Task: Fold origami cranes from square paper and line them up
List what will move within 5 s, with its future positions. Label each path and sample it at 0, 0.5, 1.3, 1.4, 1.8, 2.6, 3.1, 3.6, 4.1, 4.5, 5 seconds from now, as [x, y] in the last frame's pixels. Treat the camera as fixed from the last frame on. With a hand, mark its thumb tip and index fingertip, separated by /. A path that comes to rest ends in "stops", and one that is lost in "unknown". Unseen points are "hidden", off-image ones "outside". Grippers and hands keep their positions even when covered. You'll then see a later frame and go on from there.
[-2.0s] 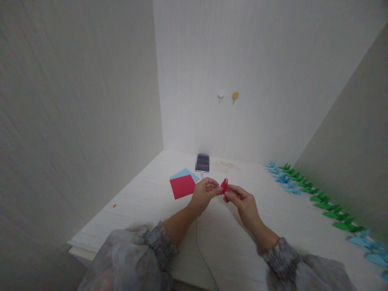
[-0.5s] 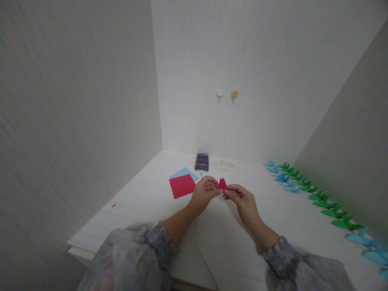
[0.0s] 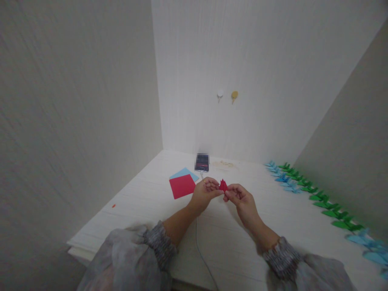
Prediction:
right hand: [227, 191]/[227, 189] [229, 193]/[231, 186] [228, 192]/[231, 187] [228, 192]/[231, 187] [229, 193]/[229, 188] [230, 195]/[227, 195] [228, 194]/[232, 189] [229, 195]/[236, 186] [222, 195]/[225, 188] [226, 193]/[222, 187] [225, 191]/[227, 187]

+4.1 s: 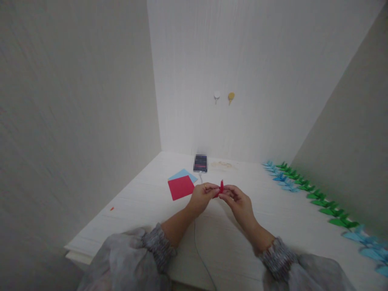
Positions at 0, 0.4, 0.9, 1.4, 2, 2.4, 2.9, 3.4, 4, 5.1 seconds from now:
red origami crane: [221, 189] [220, 187] [221, 188] [220, 193] [221, 193] [221, 193] [221, 193] [221, 195] [219, 195] [220, 201]
left hand: [220, 190]/[222, 189] [222, 190]/[224, 189] [220, 190]/[216, 183] [221, 194]/[218, 188] [221, 194]/[220, 189] [220, 195]/[220, 191] [222, 196]/[219, 192] [222, 196]/[212, 185] [221, 193]/[216, 191] [222, 195]/[216, 191]
right hand: [221, 196]/[223, 188] [224, 194]/[221, 188] [224, 192]/[226, 188] [222, 195]/[224, 190] [224, 196]/[224, 194] [226, 196]/[225, 194] [225, 195]/[224, 194] [225, 194]/[232, 187] [222, 195]/[228, 186] [222, 191]/[221, 192]

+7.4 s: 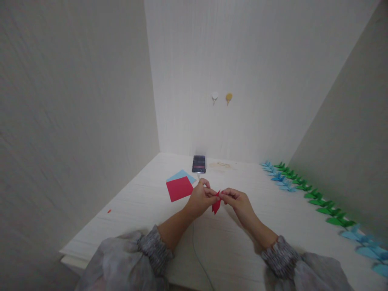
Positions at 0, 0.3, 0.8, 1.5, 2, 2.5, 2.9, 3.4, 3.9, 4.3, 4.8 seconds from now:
right hand: [220, 194]/[221, 197] [222, 195]/[221, 199] [222, 194]/[222, 199] [224, 193]/[224, 199] [224, 192]/[223, 199] [225, 193]/[222, 197] [225, 198]/[225, 198] [228, 202]/[225, 202] [226, 200]/[221, 198] [226, 200]/[221, 199] [222, 193]/[223, 195]

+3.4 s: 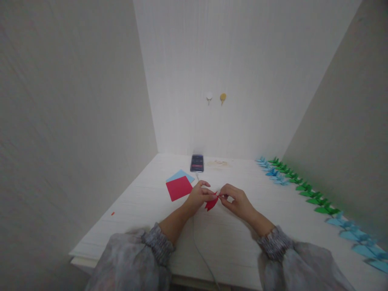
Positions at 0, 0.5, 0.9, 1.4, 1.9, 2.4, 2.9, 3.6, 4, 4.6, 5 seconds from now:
red origami crane: [212, 202] [212, 200] [212, 199] [211, 197] [213, 199] [214, 195] [214, 196] [215, 192] stops
left hand: [217, 197]/[209, 187] [216, 194]/[208, 185] [216, 192]/[207, 184] [216, 191]/[208, 184] [217, 193]/[207, 183] [218, 195]/[208, 183] [218, 196]/[208, 184] [217, 192]/[213, 195] [217, 194]/[214, 197] [216, 191]/[214, 200] [213, 189]/[215, 194]
right hand: [222, 198]/[219, 198] [220, 197]/[216, 195] [220, 196]/[215, 196] [217, 191]/[217, 192] [218, 191]/[217, 193] [220, 187]/[219, 193] [220, 190]/[219, 195] [220, 190]/[219, 192] [218, 189]/[216, 200] [219, 191]/[222, 199] [222, 191]/[221, 197]

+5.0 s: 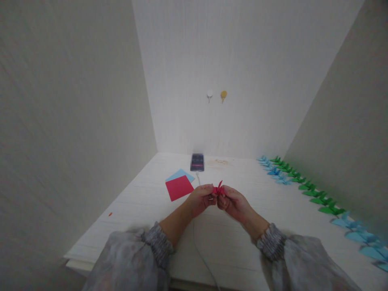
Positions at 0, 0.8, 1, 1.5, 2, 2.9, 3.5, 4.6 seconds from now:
red origami crane: [219, 191] [218, 189] [218, 188] [217, 187] [214, 183] [215, 185] stops
left hand: [214, 187]/[215, 192] [213, 186]/[211, 192] [213, 186]/[211, 191] [212, 185]/[210, 190] [210, 184]/[209, 187] [211, 184]/[211, 189] stops
right hand: [223, 189]/[222, 195] [226, 188]/[227, 196] [228, 188]/[229, 197] [228, 185]/[235, 203] [232, 181]/[228, 181] [231, 189]/[223, 183] [234, 190]/[225, 186] [232, 189]/[226, 185]

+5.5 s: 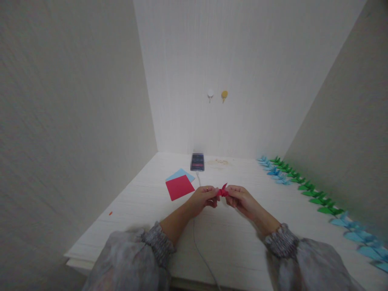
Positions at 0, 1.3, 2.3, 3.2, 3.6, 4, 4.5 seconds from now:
red origami crane: [222, 192] [225, 191] [218, 205] [221, 196] [220, 193] [217, 188] [217, 189]
left hand: [218, 189]/[218, 198] [215, 189]/[212, 193] [220, 195]/[218, 194] [219, 189]/[220, 191] [218, 191]/[216, 186] [213, 186]/[211, 180] [214, 187]/[212, 180]
right hand: [226, 188]/[228, 197] [228, 188]/[230, 195] [221, 200]/[223, 206] [224, 193]/[228, 202] [224, 189]/[226, 199] [228, 187]/[229, 196] [228, 187]/[229, 197]

